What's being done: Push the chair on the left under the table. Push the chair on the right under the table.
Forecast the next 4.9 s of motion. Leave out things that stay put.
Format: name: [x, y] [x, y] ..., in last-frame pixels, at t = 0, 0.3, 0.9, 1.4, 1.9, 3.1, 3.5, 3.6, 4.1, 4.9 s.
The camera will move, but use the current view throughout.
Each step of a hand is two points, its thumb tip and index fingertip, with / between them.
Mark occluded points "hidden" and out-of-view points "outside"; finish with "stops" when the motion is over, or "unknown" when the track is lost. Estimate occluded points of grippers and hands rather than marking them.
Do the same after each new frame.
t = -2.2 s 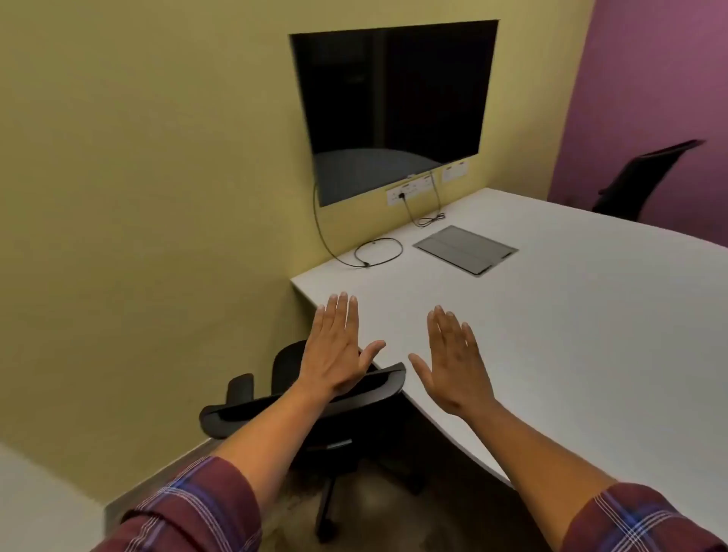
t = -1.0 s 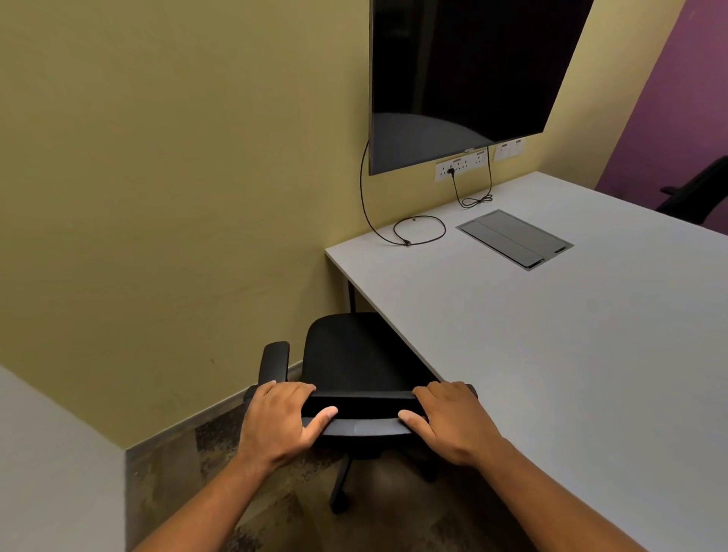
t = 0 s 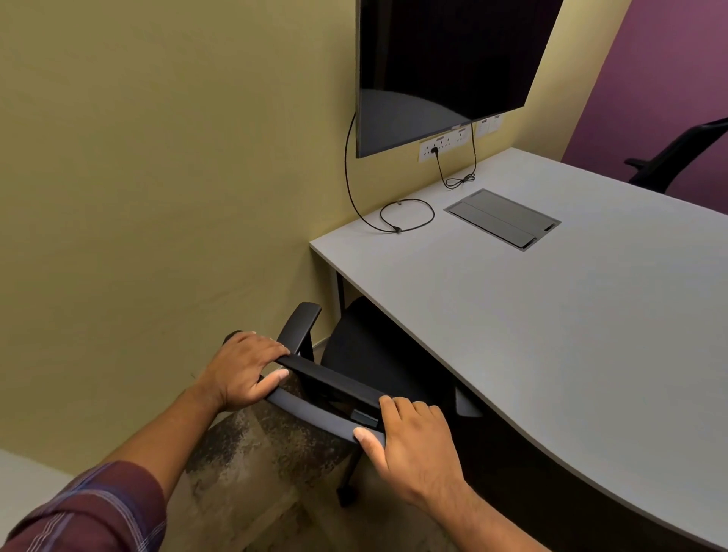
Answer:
black office chair: [347, 393] [346, 371] [363, 325] [356, 290] [352, 283] [418, 349] stops
left hand: [284, 367]/[284, 354] [288, 330]/[292, 325] [304, 284]/[307, 283] [321, 253]/[323, 257] [325, 250]/[324, 254] [531, 346]/[548, 331] outside outside outside outside
right hand: [358, 424]/[382, 410] [358, 390]/[384, 385] [348, 351]/[378, 330] [346, 309]/[377, 304] [344, 296]/[375, 294] [612, 409]/[692, 434] outside outside unknown

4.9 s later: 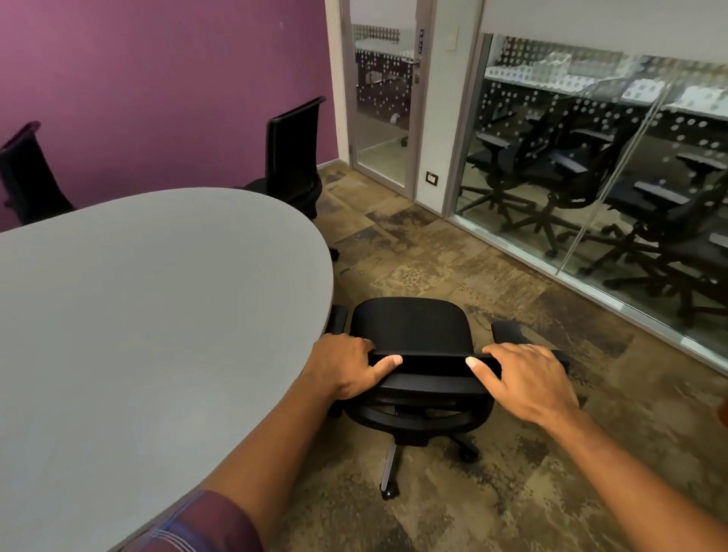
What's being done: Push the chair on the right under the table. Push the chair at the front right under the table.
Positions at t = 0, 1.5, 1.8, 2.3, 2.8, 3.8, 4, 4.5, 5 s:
black office chair: [416, 381] [328, 451] [315, 436] [304, 417] [301, 403] [315, 395] stops
left hand: [403, 358]/[364, 366] [299, 478]/[267, 509] [289, 449]/[263, 475] [275, 413]/[255, 452] [276, 392]/[260, 427] [306, 336]/[262, 355] [332, 288]/[292, 309] [361, 210]/[327, 211] [370, 180]/[345, 178]
right hand: [471, 359]/[486, 352] [375, 405]/[380, 382] [354, 375]/[357, 356] [324, 339]/[324, 332] [317, 321]/[317, 317] [331, 284]/[328, 259] [361, 258]/[364, 234] [409, 196]/[414, 186] [411, 168]/[421, 162]

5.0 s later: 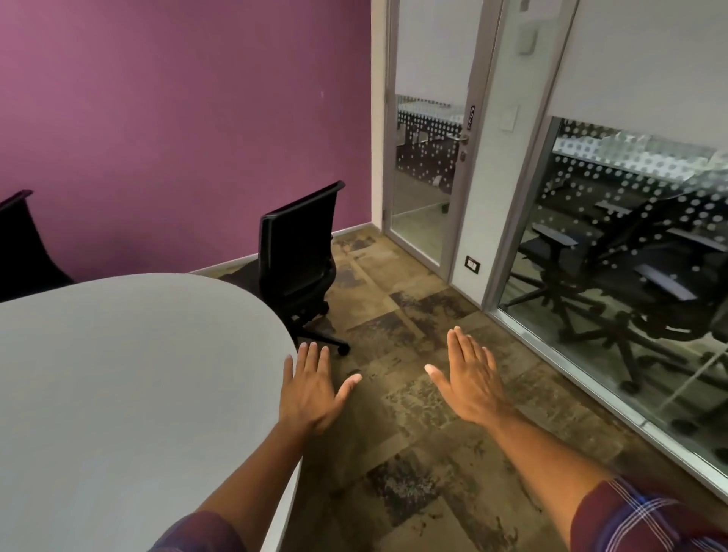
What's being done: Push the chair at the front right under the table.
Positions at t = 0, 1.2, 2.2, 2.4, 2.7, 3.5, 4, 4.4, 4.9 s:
black office chair: [293, 264] [293, 264] [297, 251] [299, 250] [306, 250] [313, 249] [299, 251] [279, 252] [258, 253]
left hand: [357, 371]/[326, 342] [319, 197]/[291, 195] [298, 195]/[283, 221] [303, 192]/[289, 220] [314, 192]/[304, 215] [336, 189]/[331, 212] [320, 190]/[325, 205] [300, 186]/[308, 199] [275, 183]/[285, 195]
right hand: [429, 360]/[452, 330] [360, 199]/[366, 186] [316, 188]/[316, 198] [320, 187]/[321, 197] [327, 186]/[327, 193] [335, 182]/[326, 189] [312, 176]/[303, 186] [281, 178]/[275, 187] [247, 178]/[244, 187]

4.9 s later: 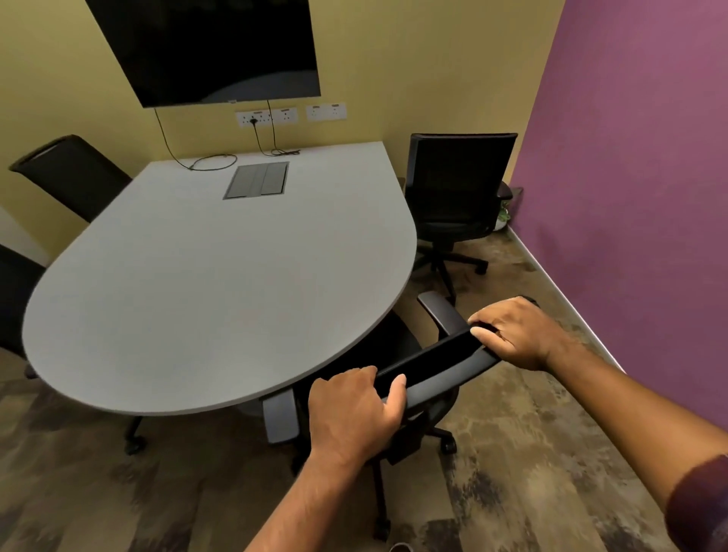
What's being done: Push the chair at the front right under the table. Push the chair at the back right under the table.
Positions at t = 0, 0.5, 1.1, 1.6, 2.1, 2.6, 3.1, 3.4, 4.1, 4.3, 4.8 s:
black office chair: [392, 387] [413, 359] [439, 327] [457, 297] [457, 265] [447, 249] [447, 241] [448, 243] [440, 223] stops
left hand: [401, 379]/[371, 408] [488, 353]/[448, 351] [537, 288]/[497, 300] [547, 234]/[504, 253] [521, 205]/[497, 220] [504, 186]/[483, 199] [495, 176]/[476, 189] [494, 177]/[470, 189] [489, 136]/[461, 147] [477, 124]/[452, 132] [462, 130]/[443, 133]
right hand: [473, 322]/[474, 327] [504, 279]/[498, 282] [518, 233]/[509, 241] [512, 199]/[505, 213] [495, 170]/[484, 185] [475, 158]/[467, 172] [471, 155]/[467, 169] [473, 155]/[463, 170] [474, 132]/[458, 131] [476, 123]/[464, 122] [478, 133]/[481, 130]

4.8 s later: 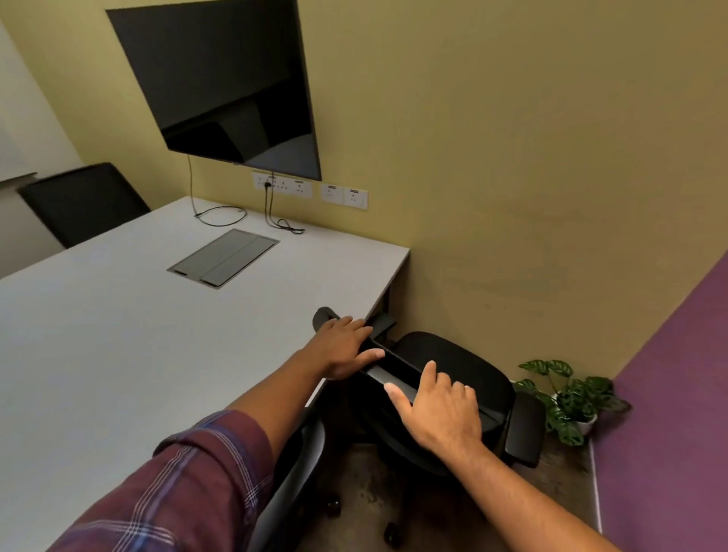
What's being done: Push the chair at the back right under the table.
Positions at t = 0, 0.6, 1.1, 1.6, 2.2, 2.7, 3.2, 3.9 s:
black office chair: [427, 393] [433, 399] [432, 400] [435, 388] [419, 356] [414, 340] [403, 323] [385, 317]
left hand: [382, 349]/[368, 329] [407, 360]/[367, 363] [450, 371]/[402, 391] [483, 357]/[443, 355] [489, 315]/[450, 333] [470, 285]/[432, 300] [445, 259]/[424, 286] [409, 256]/[395, 282]
right hand: [391, 384]/[437, 360] [442, 392]/[470, 396] [504, 379]/[512, 378] [517, 332]/[507, 324] [494, 278]/[484, 278] [470, 256]/[459, 258] [444, 238]/[433, 244] [423, 231]/[416, 241]

